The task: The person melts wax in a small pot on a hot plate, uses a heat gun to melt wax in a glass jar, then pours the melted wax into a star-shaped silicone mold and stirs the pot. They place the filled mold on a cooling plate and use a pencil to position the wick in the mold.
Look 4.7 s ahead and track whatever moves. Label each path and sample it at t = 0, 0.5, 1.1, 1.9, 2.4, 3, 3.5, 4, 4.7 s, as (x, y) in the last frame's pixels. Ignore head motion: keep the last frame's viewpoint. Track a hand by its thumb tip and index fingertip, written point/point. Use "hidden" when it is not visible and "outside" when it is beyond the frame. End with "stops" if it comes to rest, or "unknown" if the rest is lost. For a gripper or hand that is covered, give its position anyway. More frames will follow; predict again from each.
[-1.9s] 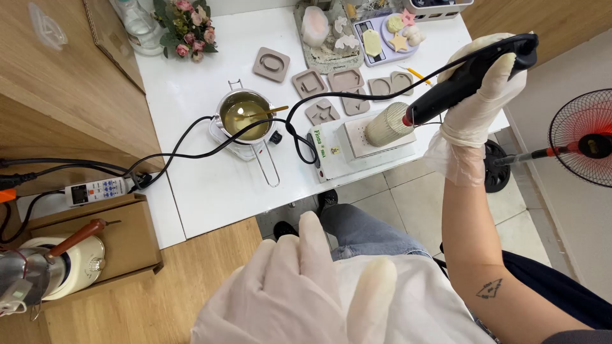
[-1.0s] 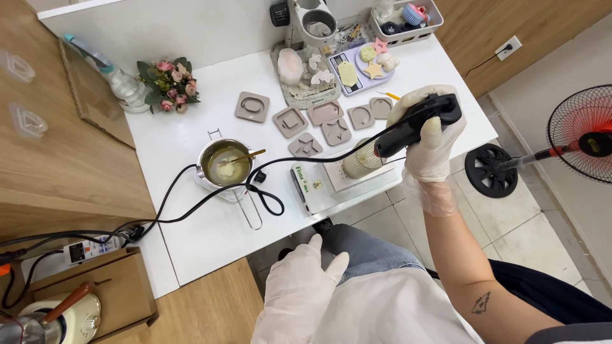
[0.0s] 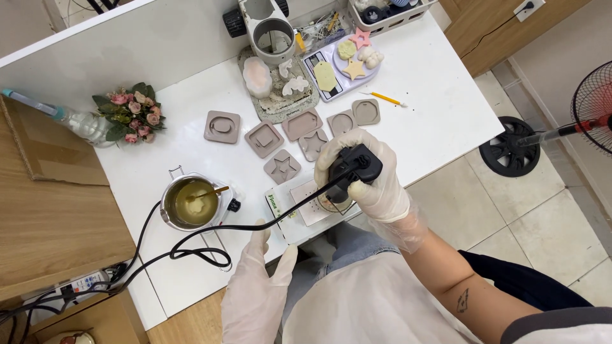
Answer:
black heat gun with red nozzle: (351, 170) (356, 174) (365, 175) (374, 180) (377, 173) (365, 184) (278, 231) (188, 325) outside
ribbed glass jar with wax: (332, 199) (332, 199) (332, 199) (332, 199) (332, 199) (332, 192) (286, 268) (237, 331) (197, 343)
left hand: (293, 251)/(260, 227) (313, 249)/(285, 225) (310, 251)/(284, 228) (319, 251)/(291, 231) (314, 253)/(288, 231) (354, 192)/(322, 180) (303, 262)/(273, 260) (246, 322)/(221, 341) (207, 338)/outside
right hand: (353, 190)/(332, 157) (355, 197)/(336, 159) (373, 195)/(347, 157) (386, 202)/(364, 157) (390, 194)/(366, 149) (383, 207)/(357, 160) (320, 238)/(273, 211) (172, 328)/(164, 298) outside/(130, 324)

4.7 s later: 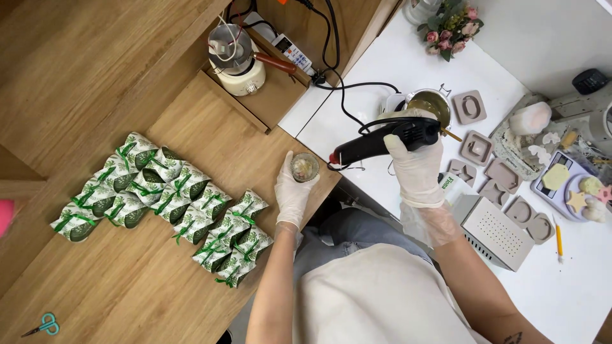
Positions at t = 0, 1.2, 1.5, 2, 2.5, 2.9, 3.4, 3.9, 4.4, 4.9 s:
black heat gun with red nozzle: (384, 141) (356, 161) (362, 154) (364, 151) (362, 148) (360, 143) (354, 142) (361, 140) (359, 145) (358, 149)
left hand: (318, 177)/(291, 152) (341, 163)/(351, 156) (335, 167)/(345, 166) (328, 191)/(336, 187) (312, 209)/(317, 204) (318, 208)/(323, 203) (321, 213)/(328, 210) (325, 210)/(331, 207) stops
right hand: (384, 137)/(399, 118) (361, 163)/(371, 145) (366, 153)/(375, 137) (368, 148)/(376, 132) (366, 146)/(376, 130) (361, 136)/(369, 120) (354, 134)/(361, 121) (364, 133)/(370, 120) (364, 137)/(369, 125) (362, 141)/(369, 128)

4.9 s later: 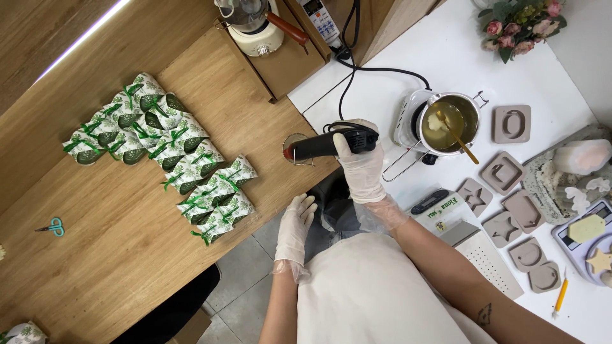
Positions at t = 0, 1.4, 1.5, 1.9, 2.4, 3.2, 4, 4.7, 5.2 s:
black heat gun with red nozzle: (329, 145) (324, 154) (325, 151) (319, 156) (353, 158) (345, 153) (327, 154) (330, 151) (325, 155)
ribbed glass jar with wax: (296, 149) (296, 149) (296, 149) (296, 149) (297, 153) (283, 159) (291, 148) (295, 149) (296, 152)
left hand: (295, 197)/(306, 195) (293, 193)/(303, 191) (292, 192)/(300, 190) (280, 185)/(273, 179) (311, 161)/(280, 136) (293, 175)/(253, 140) (301, 162)/(263, 130) (310, 158)/(288, 136) (306, 160)/(283, 139)
right hand: (334, 138)/(347, 125) (327, 153)/(339, 136) (328, 150)/(344, 136) (319, 158)/(336, 144) (359, 158)/(381, 144) (354, 152)/(377, 136) (334, 150)/(342, 141) (328, 156)/(346, 143) (324, 157)/(343, 142)

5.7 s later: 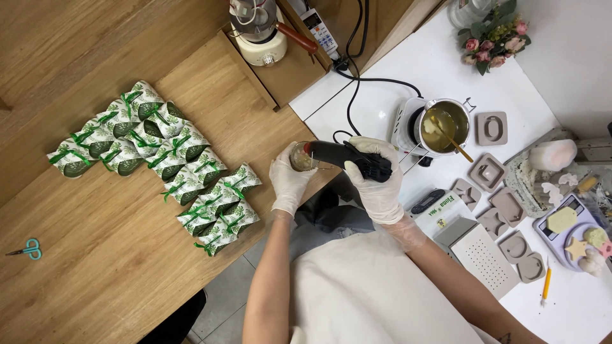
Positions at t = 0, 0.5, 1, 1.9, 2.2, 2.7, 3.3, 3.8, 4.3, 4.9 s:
left hand: (317, 168)/(295, 143) (315, 164)/(284, 130) (316, 160)/(275, 137) (323, 156)/(293, 137) (324, 156)/(294, 138) (322, 158)/(285, 143) (318, 163)/(286, 147) stops
right hand: (344, 165)/(364, 148) (348, 162)/(368, 147) (342, 164)/(364, 148) (342, 163)/(359, 148) (343, 161)/(361, 147) (338, 163)/(357, 148) (334, 163)/(353, 148) (336, 162)/(356, 147) (334, 160)/(352, 145) (331, 161)/(350, 145)

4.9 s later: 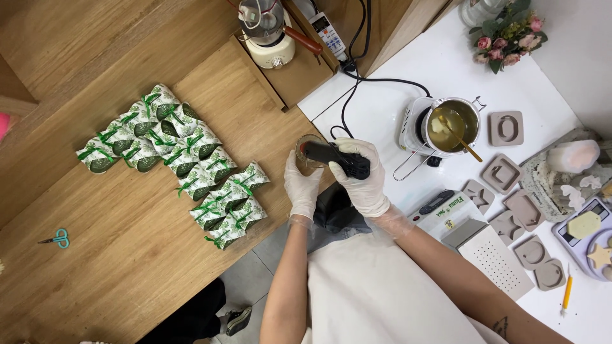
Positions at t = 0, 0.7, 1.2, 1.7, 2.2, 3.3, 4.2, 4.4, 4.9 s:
black heat gun with red nozzle: (335, 157) (341, 158) (356, 154) (358, 148) (355, 148) (362, 145) (359, 148) (360, 146) (376, 142)
left hand: (323, 166)/(292, 151) (329, 161)/(287, 147) (329, 153)/(309, 132) (321, 161)/(308, 138) (324, 167)/(300, 132) (319, 207)/(285, 185) (321, 210)/(288, 189) stops
right hand: (330, 164)/(346, 148) (334, 164)/(351, 148) (352, 159)/(373, 144) (358, 153)/(375, 139) (361, 145)/(372, 135) (363, 134)/(364, 128) (356, 135)/(372, 124) (357, 133)/(375, 123) (371, 132)/(398, 127)

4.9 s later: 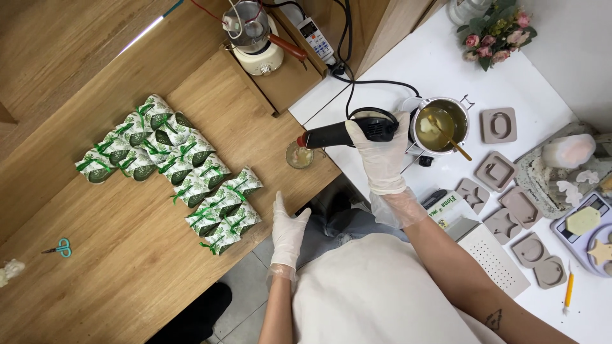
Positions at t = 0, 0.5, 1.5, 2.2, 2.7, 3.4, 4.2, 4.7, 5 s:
black heat gun with red nozzle: (346, 134) (359, 126) (338, 130) (325, 137) (315, 147) stops
ribbed glass jar with wax: (300, 155) (282, 159) (258, 161) (242, 152) (246, 142) (327, 180) outside outside outside
left hand: (309, 209)/(277, 192) (304, 171)/(263, 148) (282, 163)/(251, 147) (276, 160)/(237, 138) (286, 160)/(266, 139) (347, 210)/(333, 157) (529, 300)/(534, 244) (550, 257)/(535, 195) (464, 191)/(451, 143)
right hand: (347, 127)/(374, 119) (349, 120)/(379, 102) (328, 133)/(347, 123) (313, 165)/(326, 154) (291, 187)/(304, 166) (333, 231)/(379, 185) (535, 308)/(594, 281) (611, 187)/outside (583, 77)/outside

